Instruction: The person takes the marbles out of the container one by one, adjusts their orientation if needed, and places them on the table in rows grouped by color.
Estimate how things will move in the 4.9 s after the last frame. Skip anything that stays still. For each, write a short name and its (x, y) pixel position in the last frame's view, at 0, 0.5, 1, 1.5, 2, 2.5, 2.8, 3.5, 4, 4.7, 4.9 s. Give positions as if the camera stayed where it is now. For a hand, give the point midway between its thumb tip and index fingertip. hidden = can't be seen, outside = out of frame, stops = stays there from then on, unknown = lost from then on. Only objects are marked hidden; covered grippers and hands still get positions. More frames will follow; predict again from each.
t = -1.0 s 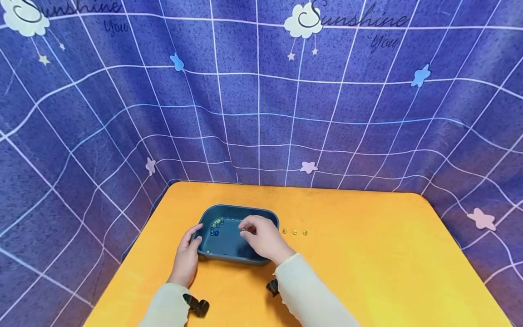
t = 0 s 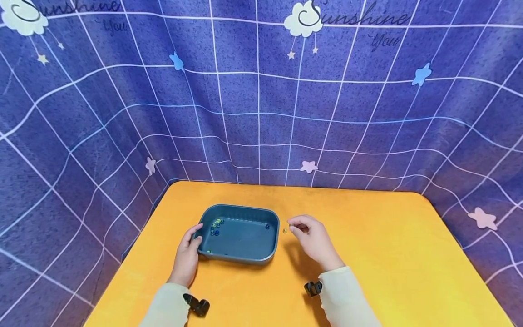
dark amber glass marble: (289, 225) (311, 222) (316, 226) (314, 229) (314, 231) stops
right hand: (284, 225) (305, 222) (311, 226) (309, 227) (309, 231) (308, 231) (309, 232) (309, 230) (291, 214) (229, 217) (216, 215)

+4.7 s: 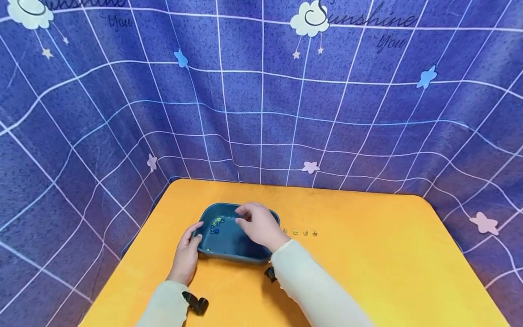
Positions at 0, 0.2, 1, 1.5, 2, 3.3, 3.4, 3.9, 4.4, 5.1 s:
yellow-green glass marble: hidden hidden hidden hidden hidden hidden hidden (219, 230) (237, 230) (274, 247)
right hand: (231, 216) (218, 214) (214, 223) (209, 225) (210, 227) (212, 222) (212, 223) (213, 230) (230, 231) (266, 249)

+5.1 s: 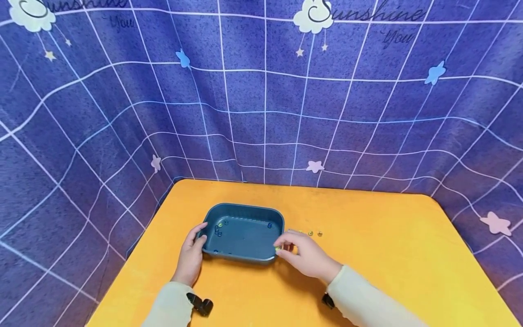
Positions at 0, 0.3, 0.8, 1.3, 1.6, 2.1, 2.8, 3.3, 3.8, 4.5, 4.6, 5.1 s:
yellow-green glass marble: (278, 248) (307, 247) (337, 236) (348, 227) (340, 224) (335, 229) (334, 234) stops
right hand: (270, 250) (299, 249) (329, 237) (342, 227) (333, 225) (328, 229) (329, 234) (327, 234) (325, 234) (298, 224) (289, 224) (258, 221)

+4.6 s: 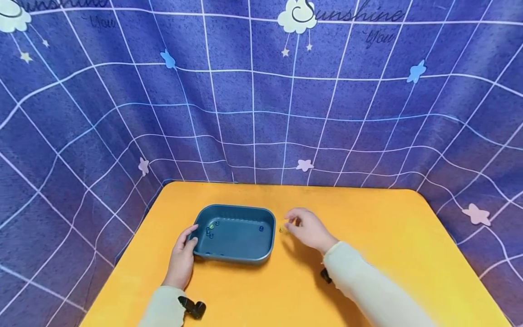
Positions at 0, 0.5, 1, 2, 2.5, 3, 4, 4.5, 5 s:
right hand: (280, 223) (249, 221) (224, 222) (203, 227) (205, 230) (210, 234) (228, 238) (247, 238) (293, 232)

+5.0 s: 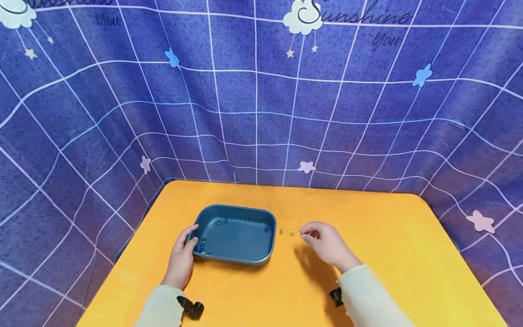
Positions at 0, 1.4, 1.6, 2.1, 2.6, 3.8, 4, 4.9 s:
clear yellow glass marble: (301, 233) (335, 231) (335, 233) stops
right hand: (294, 235) (330, 230) (330, 233) (330, 235) (328, 227) (215, 238) (208, 243) (204, 249)

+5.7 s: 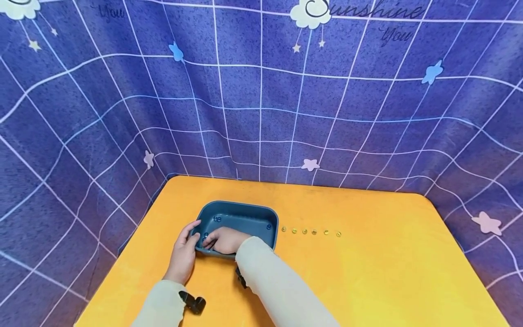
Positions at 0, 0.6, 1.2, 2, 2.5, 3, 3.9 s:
clear yellow glass marble: hidden hidden hidden (227, 221) (258, 223) (299, 230) (350, 231)
right hand: (203, 248) (201, 248) (206, 227) (220, 223) (252, 224) (294, 232) (343, 231)

